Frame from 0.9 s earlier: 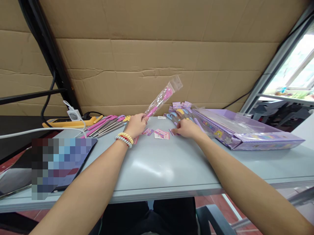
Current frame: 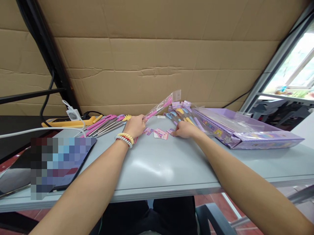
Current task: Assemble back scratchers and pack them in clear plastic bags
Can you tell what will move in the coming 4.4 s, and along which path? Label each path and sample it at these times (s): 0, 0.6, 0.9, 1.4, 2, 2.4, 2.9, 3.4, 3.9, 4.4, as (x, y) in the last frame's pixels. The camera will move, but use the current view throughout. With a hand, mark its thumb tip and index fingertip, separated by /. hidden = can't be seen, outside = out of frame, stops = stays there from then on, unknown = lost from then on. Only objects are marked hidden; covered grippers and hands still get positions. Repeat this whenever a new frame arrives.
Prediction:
pink back scratcher in clear plastic bag: (157, 110) (158, 111) (162, 118) (164, 118) (166, 119) (165, 117) (165, 119) (165, 119) (163, 116) (163, 115)
small purple label card: (171, 132) (176, 118) (186, 111) (190, 110) (192, 109) (188, 108) (190, 108) (189, 109) (198, 104) (200, 105)
left hand: (145, 119)/(145, 121) (146, 121)/(145, 124) (149, 123)/(149, 128) (149, 123)/(149, 128) (149, 124)/(150, 129) (149, 123)/(149, 128) (150, 124)/(149, 129) (149, 124)/(149, 129) (147, 121)/(146, 126) (146, 121)/(145, 126)
right hand: (172, 135)/(177, 134) (176, 122)/(175, 121) (181, 113)/(183, 115) (187, 110)/(188, 113) (191, 109)/(193, 115) (185, 111)/(186, 112) (184, 111)/(184, 110) (185, 112)/(184, 111) (192, 105)/(193, 108) (196, 106)/(200, 100)

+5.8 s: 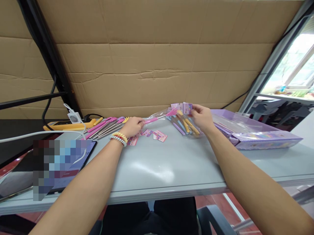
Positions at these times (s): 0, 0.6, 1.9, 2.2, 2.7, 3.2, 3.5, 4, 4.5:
right hand: (188, 111)/(184, 107) (188, 112)/(191, 109) (187, 109)/(188, 109) (184, 111)/(188, 109) (195, 111)/(197, 103) (194, 109)/(200, 102) (195, 110)/(192, 108) (189, 108)/(191, 110) (192, 105)/(195, 108)

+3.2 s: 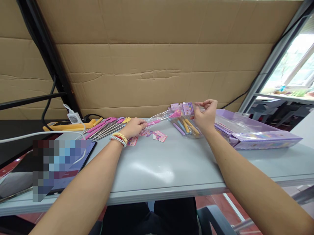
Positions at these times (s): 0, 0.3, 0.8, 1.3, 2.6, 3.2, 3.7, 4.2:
small purple label card: (189, 108) (188, 109) (188, 110) (192, 108) (196, 108) (203, 104) (192, 112) (185, 111)
right hand: (194, 109)/(199, 102) (195, 110)/(192, 108) (189, 108)/(191, 110) (192, 105)/(195, 108) (194, 107)/(198, 106) (197, 104)/(204, 103) (188, 114)/(193, 112) (184, 116)/(187, 116)

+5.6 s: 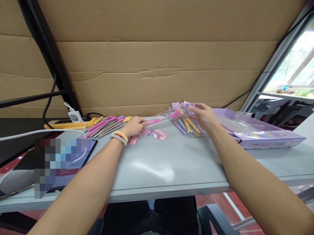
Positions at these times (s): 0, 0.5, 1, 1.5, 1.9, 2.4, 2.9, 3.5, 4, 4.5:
pink back scratcher in clear plastic bag: (162, 118) (163, 119) (163, 119) (162, 118) (163, 118) (163, 118) (156, 110) (179, 114) (164, 114) (187, 108)
small purple label card: (189, 108) (188, 110) (187, 110) (185, 110) (187, 109) (187, 107) (178, 95) (198, 95) (167, 91) (184, 87)
left hand: (147, 123)/(143, 129) (147, 123)/(143, 129) (147, 123)/(143, 129) (147, 123)/(143, 129) (148, 123)/(143, 129) (146, 122)/(142, 127) (141, 119)/(137, 123) (163, 130)/(159, 137) (163, 125)/(161, 129) (164, 127)/(163, 130)
right hand: (188, 109)/(191, 106) (190, 111)/(192, 108) (188, 114)/(190, 110) (188, 116)/(190, 110) (187, 109)/(186, 110) (186, 111)/(189, 110) (178, 114)/(181, 114) (169, 121)/(169, 128) (162, 126)/(163, 125) (186, 122)/(187, 121)

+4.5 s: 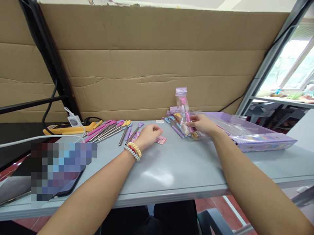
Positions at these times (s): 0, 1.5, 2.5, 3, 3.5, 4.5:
pink back scratcher in clear plastic bag: (184, 112) (188, 120) stops
small purple label card: (181, 92) (178, 107) stops
purple back scratcher with metal shaft: (134, 133) (136, 130) (162, 124) (172, 122) (176, 122) (171, 125)
left hand: (163, 130)/(161, 133) (137, 133)/(135, 132) (156, 127)/(150, 133) (160, 126)/(153, 135) (163, 128)/(155, 137) (136, 131)/(132, 130)
right hand: (184, 125)/(185, 125) (169, 131)/(168, 131) (178, 116)/(179, 123) (170, 121)/(167, 121) (168, 126)/(163, 126) (167, 125)/(172, 130)

